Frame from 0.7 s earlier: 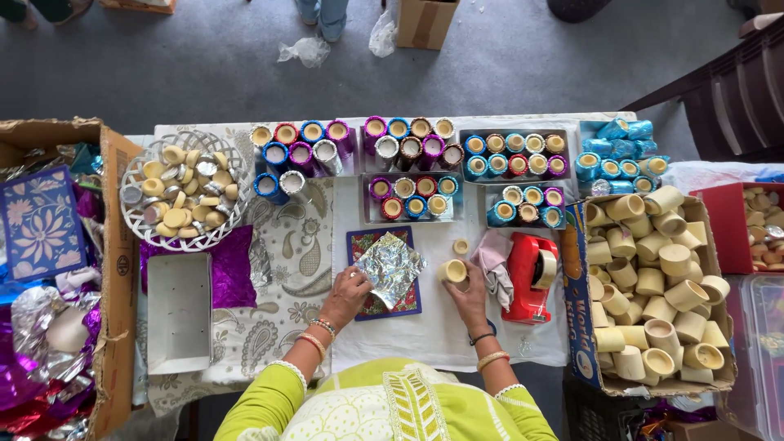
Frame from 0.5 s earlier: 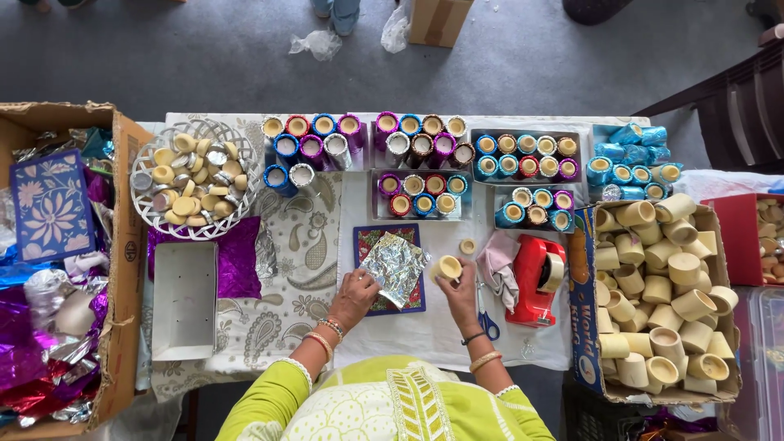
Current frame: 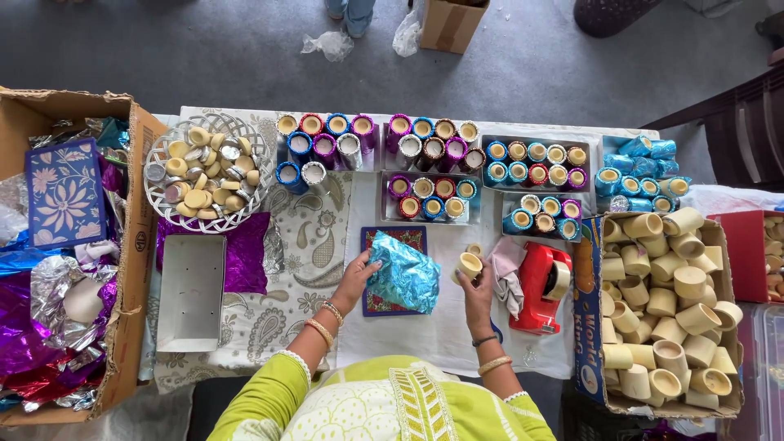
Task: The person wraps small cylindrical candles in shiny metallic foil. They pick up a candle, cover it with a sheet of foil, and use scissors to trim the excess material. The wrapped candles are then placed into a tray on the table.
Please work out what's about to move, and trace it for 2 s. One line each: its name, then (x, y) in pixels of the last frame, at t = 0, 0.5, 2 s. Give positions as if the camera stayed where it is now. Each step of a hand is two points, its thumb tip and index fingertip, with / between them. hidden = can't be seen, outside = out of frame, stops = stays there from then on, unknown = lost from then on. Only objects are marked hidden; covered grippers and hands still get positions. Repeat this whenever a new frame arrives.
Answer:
cream cylindrical candle: (468, 266) (446, 276) (401, 277)
left hand: (382, 264)/(388, 257) (374, 260)/(370, 255) (396, 286)/(390, 283)
right hand: (458, 272)/(471, 257) (435, 284)/(450, 266) (405, 300)/(402, 266)

